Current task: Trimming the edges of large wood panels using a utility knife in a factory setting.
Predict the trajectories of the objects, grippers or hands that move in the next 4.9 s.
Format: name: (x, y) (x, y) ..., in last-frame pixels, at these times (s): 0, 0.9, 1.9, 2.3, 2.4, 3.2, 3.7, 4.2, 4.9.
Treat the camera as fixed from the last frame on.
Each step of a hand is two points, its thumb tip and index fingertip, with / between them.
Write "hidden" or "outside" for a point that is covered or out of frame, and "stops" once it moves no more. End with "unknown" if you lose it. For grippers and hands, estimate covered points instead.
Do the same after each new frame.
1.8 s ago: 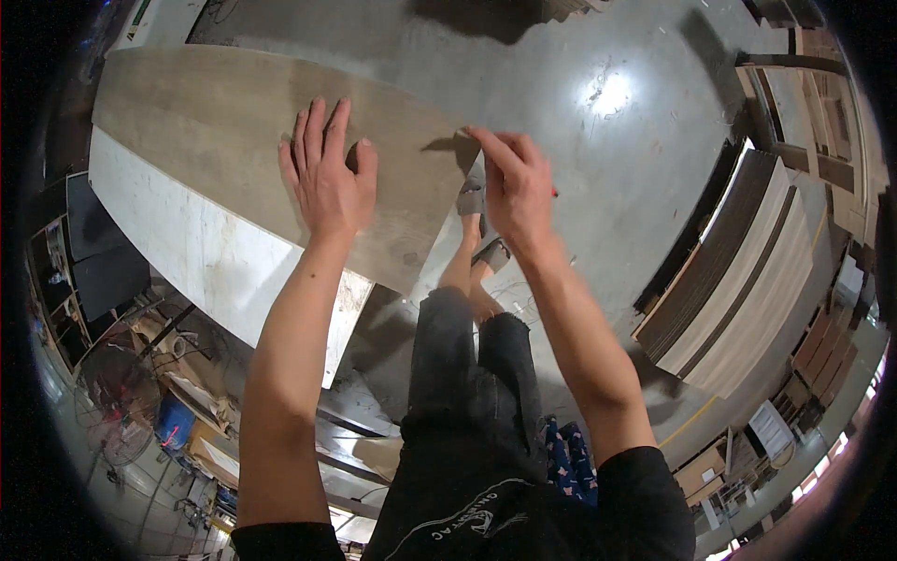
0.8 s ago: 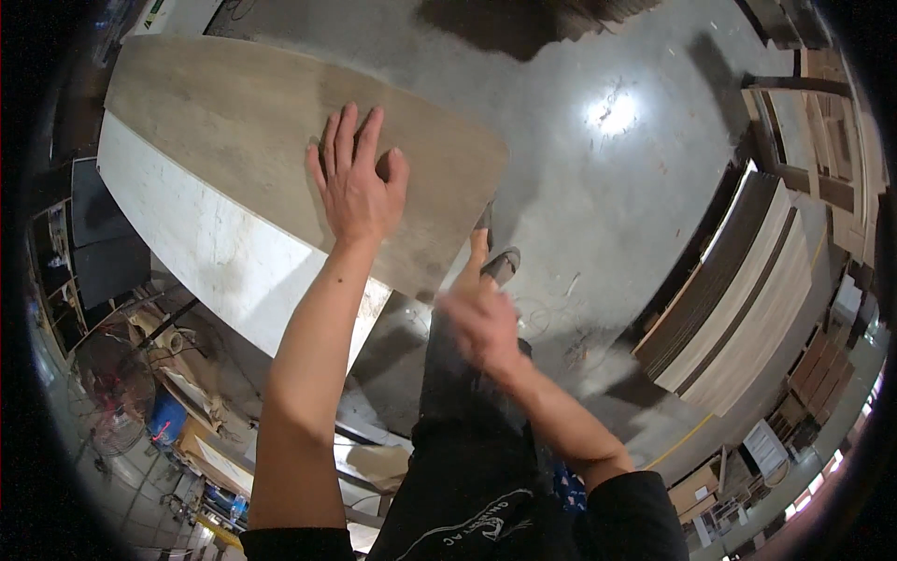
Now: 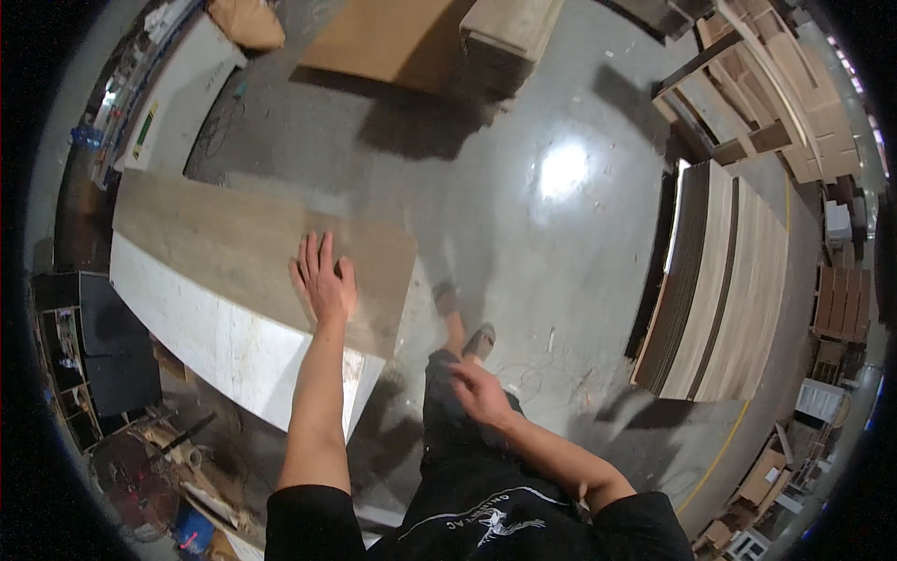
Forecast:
long grey-brown wood panel: (252, 252) (209, 243) (192, 235) (195, 237) (186, 233) (174, 253) (186, 254) hidden (156, 224)
red and black utility knife: hidden (522, 259) (399, 80) (309, 61) (283, 79) (166, 245) (148, 223) (85, 160) (199, 159)
left hand: (343, 258)/(327, 232) (417, 236)/(406, 235) (297, 210)/(256, 222) (277, 212)/(243, 218) (281, 215)/(244, 221) (238, 270)/(235, 287) (189, 299)/(198, 333) (263, 183)/(253, 218) (291, 285)/(321, 288)
right hand: (456, 381)/(451, 363) (499, 273)/(501, 263) (410, 81)/(410, 88) (310, 74)/(318, 71) (285, 94)/(294, 86) (168, 241)/(166, 246) (158, 216)/(153, 216) (89, 172)/(95, 188) (178, 159)/(194, 183)

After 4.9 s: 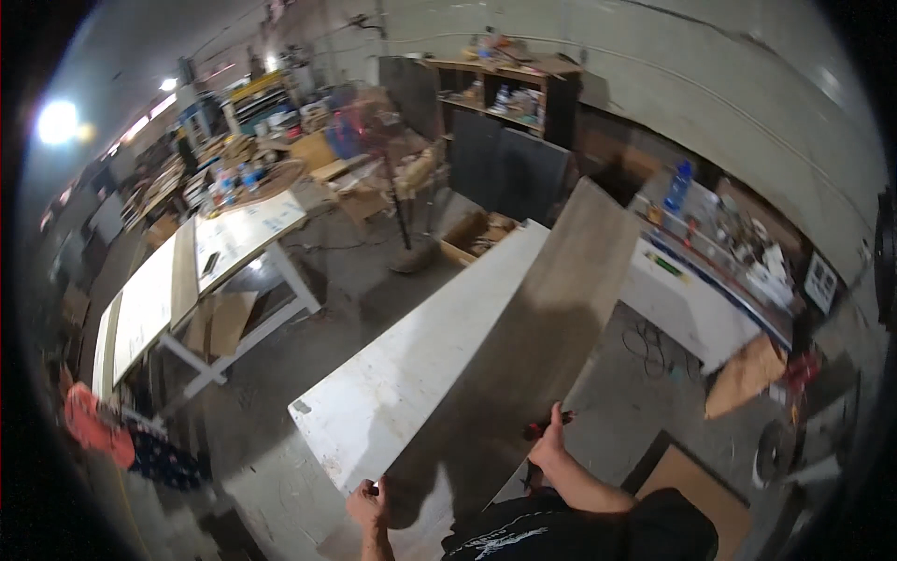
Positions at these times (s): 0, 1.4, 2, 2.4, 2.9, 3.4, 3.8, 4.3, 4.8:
long grey-brown wood panel: (512, 365) (481, 394) (456, 411) (455, 414) (447, 425) (422, 447) (417, 452) (412, 455) (411, 455)
red and black utility knife: (549, 422) (473, 510) (409, 526) (397, 525) (395, 537) outside (361, 549) (365, 553) (409, 521)
left hand: (387, 480)/(378, 493) (362, 458)/(353, 439) (354, 474)/(353, 452) (359, 481)/(359, 457) (369, 467)/(371, 444) stops
right hand: (559, 403)/(536, 405) (460, 500)/(463, 498) (385, 522)/(393, 524) (378, 517)/(392, 524) (382, 527)/(388, 530) (370, 560)/(373, 558) (357, 548)/(369, 546) (360, 548)/(374, 548) (401, 520)/(414, 520)

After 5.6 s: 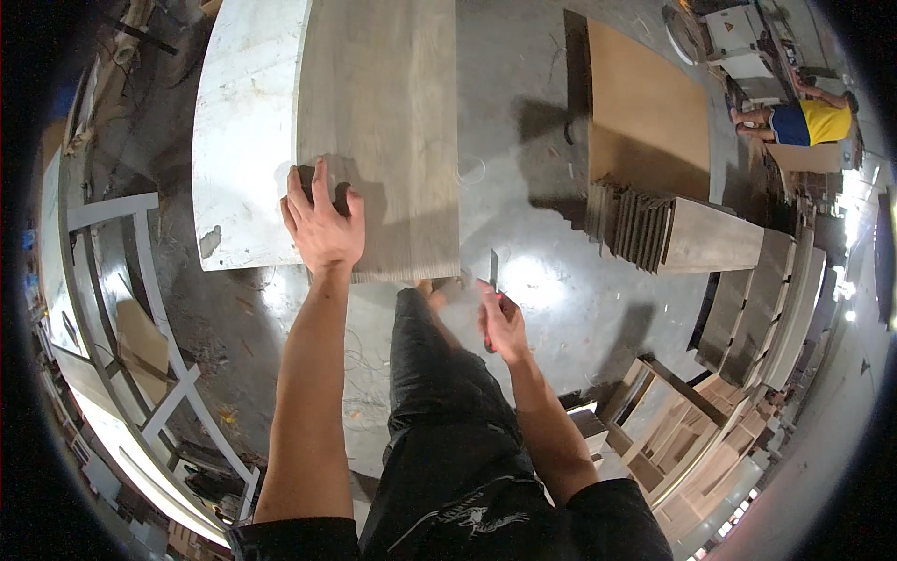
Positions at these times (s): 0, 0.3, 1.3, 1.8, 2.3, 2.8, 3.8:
long grey-brown wood panel: (378, 91) (371, 89) (377, 34) (377, 12) outside outside outside
red and black utility knife: (492, 295) (479, 269) (466, 83) outside outside outside outside
left hand: (345, 192)/(318, 161) (344, 193)/(316, 163) (355, 207)/(321, 170) (345, 217)/(315, 192) (342, 223)/(314, 198) outside outside
right hand: (480, 287)/(472, 286) (486, 262)/(481, 260) (458, 80)/(472, 83) outside outside outside outside

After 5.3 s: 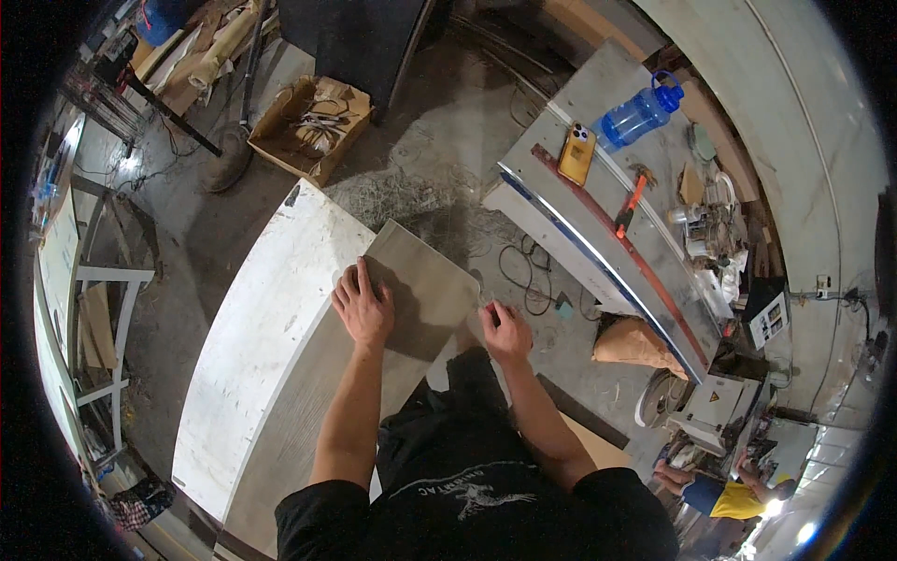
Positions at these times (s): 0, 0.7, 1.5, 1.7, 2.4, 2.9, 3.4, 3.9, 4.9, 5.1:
long grey-brown wood panel: (343, 379) (342, 375) (349, 380) (350, 377) (348, 382) (345, 360) (349, 349) stops
red and black utility knife: (492, 311) (502, 302) (422, 238) (399, 219) (545, 338) (459, 242) (431, 176) (430, 176) (426, 235) (437, 237)
right hand: (483, 311)/(493, 303) (494, 305)/(502, 292) (420, 243)/(422, 228) (393, 220)/(399, 210) (536, 331)/(539, 336) (459, 245)/(458, 244) (382, 205)/(396, 202) (385, 211)/(394, 205) (417, 246)/(408, 238) (423, 234)/(414, 225)

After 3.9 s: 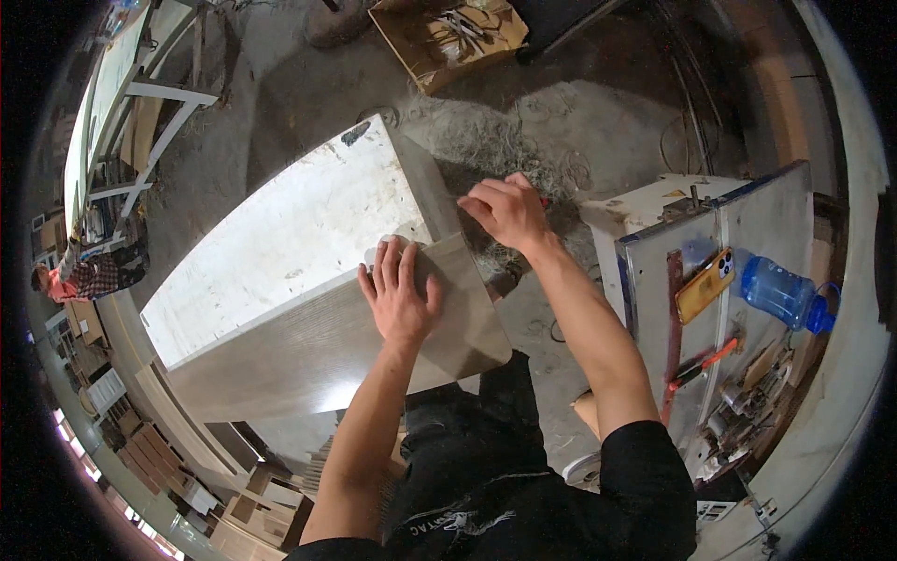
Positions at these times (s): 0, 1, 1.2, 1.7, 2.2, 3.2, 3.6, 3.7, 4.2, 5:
long grey-brown wood panel: (329, 344) (328, 348) (329, 347) (335, 349) (334, 351) (344, 342) (358, 344) (364, 344) stops
red and black utility knife: (544, 202) (496, 260) (507, 266) (544, 240) (549, 260) (561, 364) (559, 356) (552, 365) (539, 373) (474, 389)
small piece of sandpaper: hidden hidden hidden hidden hidden (497, 359) (498, 338) (501, 345) (504, 332) (430, 368)
left hand: (429, 276)/(412, 242) (428, 276)/(412, 241) (427, 276)/(411, 241) (423, 271)/(410, 237) (427, 271)/(410, 238) (432, 259)/(412, 226) (428, 257)/(409, 226) (429, 255)/(410, 224) (427, 255)/(405, 221) (435, 253)/(412, 218)
right hand: (465, 210)/(481, 207) (477, 270)/(475, 247) (493, 257)/(493, 232) (489, 282)/(472, 278) (497, 288)/(476, 280) (515, 369)/(502, 361) (516, 348)/(510, 337) (504, 354)/(504, 343) (506, 351)/(511, 336) (435, 378)/(434, 366)

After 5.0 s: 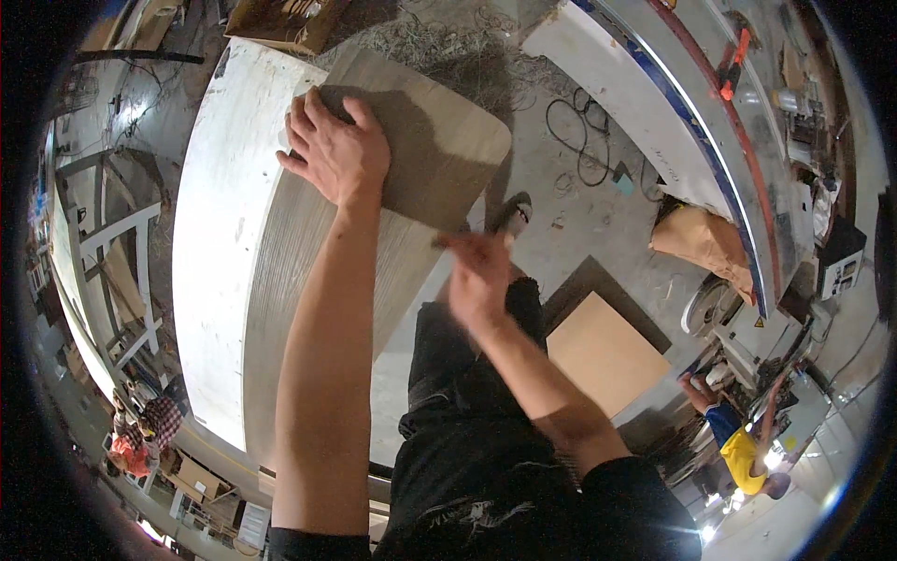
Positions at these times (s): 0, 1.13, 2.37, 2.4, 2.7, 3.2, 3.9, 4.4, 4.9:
long grey-brown wood panel: (343, 252) (314, 336) (304, 401) (305, 403) (295, 423) (300, 446) (303, 446) (300, 437) (302, 408)
red and black utility knife: (510, 236) (406, 391) hidden hidden hidden (347, 487) hidden hidden (394, 511)
small piece of sandpaper: (440, 243) (353, 383) (346, 406) (347, 406) (329, 444) (317, 477) (324, 464) hidden hidden
left hand: (344, 102)/(304, 92) (276, 355)/(252, 333) (268, 437)/(254, 425) (269, 440)/(255, 429) (271, 439)/(259, 430) (271, 439)/(258, 433) (269, 437)/(256, 431) stops
right hand: (456, 254)/(441, 236) (369, 385)/(356, 377) (355, 412)/(344, 406) (355, 413)/(345, 407) (339, 448)/(329, 445) (324, 478)/(317, 477) (332, 470)/(323, 467) (326, 492)/(319, 489) (392, 502)/(395, 490)

